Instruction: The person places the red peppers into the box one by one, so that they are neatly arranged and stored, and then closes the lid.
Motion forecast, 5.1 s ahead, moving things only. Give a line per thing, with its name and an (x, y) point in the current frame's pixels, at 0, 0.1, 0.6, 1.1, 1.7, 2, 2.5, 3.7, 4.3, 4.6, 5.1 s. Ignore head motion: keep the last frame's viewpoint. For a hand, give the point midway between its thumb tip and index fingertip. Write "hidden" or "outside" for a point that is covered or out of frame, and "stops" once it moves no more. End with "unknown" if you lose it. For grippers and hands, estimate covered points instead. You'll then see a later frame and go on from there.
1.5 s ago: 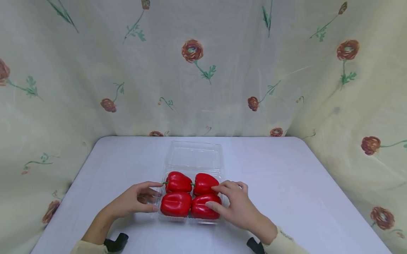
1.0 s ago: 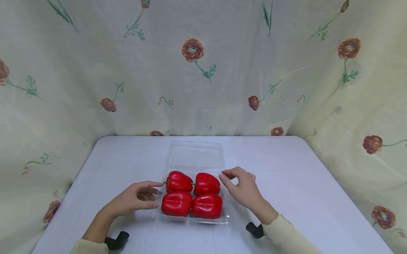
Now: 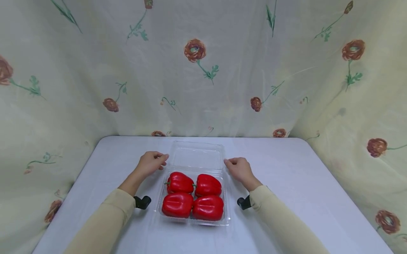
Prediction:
clear plastic box with hinged lid: (195, 180) (195, 180) (196, 178) (196, 177) (196, 176) (195, 183) (194, 194) stops
left hand: (174, 155) (175, 155) (175, 156) (175, 154) (173, 156) (171, 162) (167, 173) (165, 199) stops
right hand: (229, 159) (228, 160) (228, 159) (229, 156) (230, 158) (231, 167) (231, 180) (230, 186) (234, 203) (232, 209) (232, 212)

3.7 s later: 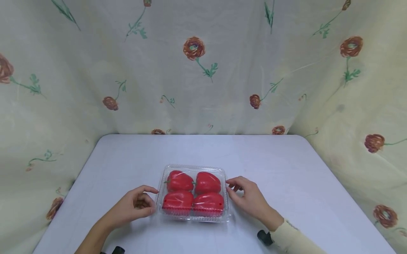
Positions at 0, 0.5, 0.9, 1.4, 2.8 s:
right hand: (230, 183) (234, 199) (232, 205) stops

